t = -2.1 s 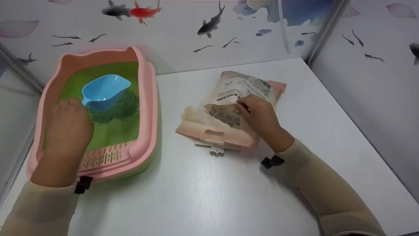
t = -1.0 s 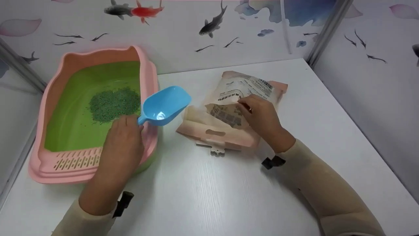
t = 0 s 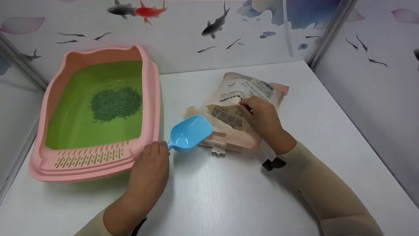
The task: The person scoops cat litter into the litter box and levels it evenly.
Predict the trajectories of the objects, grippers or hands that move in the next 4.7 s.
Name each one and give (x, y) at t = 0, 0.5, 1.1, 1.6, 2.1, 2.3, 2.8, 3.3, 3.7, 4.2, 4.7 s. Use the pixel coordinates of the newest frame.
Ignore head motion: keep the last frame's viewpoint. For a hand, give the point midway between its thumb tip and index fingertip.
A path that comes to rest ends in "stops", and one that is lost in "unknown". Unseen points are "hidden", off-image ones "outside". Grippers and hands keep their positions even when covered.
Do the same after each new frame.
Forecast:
blue plastic scoop: (185, 138) (183, 148) (180, 151) (178, 152) (182, 152) stops
left hand: (168, 154) (166, 166) (166, 168) (166, 170) (172, 165) (176, 155) (189, 118) (203, 98) (204, 98) (212, 105) (214, 108)

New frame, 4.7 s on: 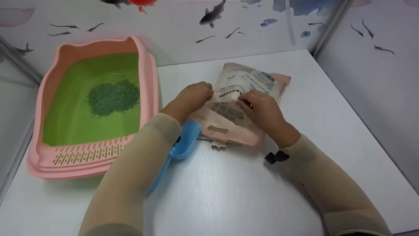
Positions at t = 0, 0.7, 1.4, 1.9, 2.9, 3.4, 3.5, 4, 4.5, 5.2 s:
pink cat litter bag: (239, 102) (241, 105) (242, 107) (242, 104) (243, 100) (244, 97) (244, 96) (245, 90) stops
left hand: (213, 101) (214, 101) (212, 101) (209, 102) (208, 109) (209, 106) (208, 104) (208, 101) stops
right hand: (241, 104) (261, 115) (270, 134) (270, 130) (277, 124) (280, 114) (280, 112) (280, 106) (281, 102) (284, 102)

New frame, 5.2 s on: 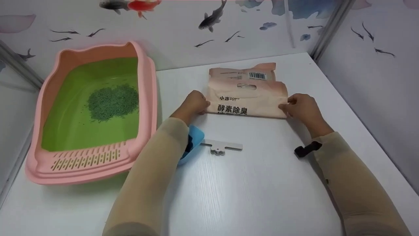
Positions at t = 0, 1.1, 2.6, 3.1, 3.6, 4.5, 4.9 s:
left hand: (210, 104) (207, 97) (224, 103) (219, 100) stops
right hand: (284, 105) (274, 106) (277, 103) (278, 104) (277, 106) (227, 142) (222, 157)

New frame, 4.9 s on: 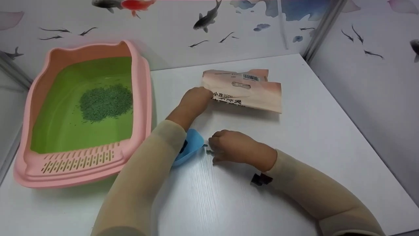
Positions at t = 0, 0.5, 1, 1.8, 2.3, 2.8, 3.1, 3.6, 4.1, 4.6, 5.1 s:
white bag clip: (211, 147) (212, 147) (215, 144) (224, 132) (233, 112) (239, 105) (241, 104) (239, 105) (235, 110) (232, 115) (231, 118)
left hand: (212, 102) (212, 102) (213, 102) (212, 103) (212, 103) (214, 103) (215, 104) (217, 104) (214, 108) (211, 113) (210, 114)
right hand: (217, 157) (217, 156) (220, 150) (227, 135) (236, 119) (245, 105) (245, 105) (243, 108) (239, 116) (237, 121) (236, 126)

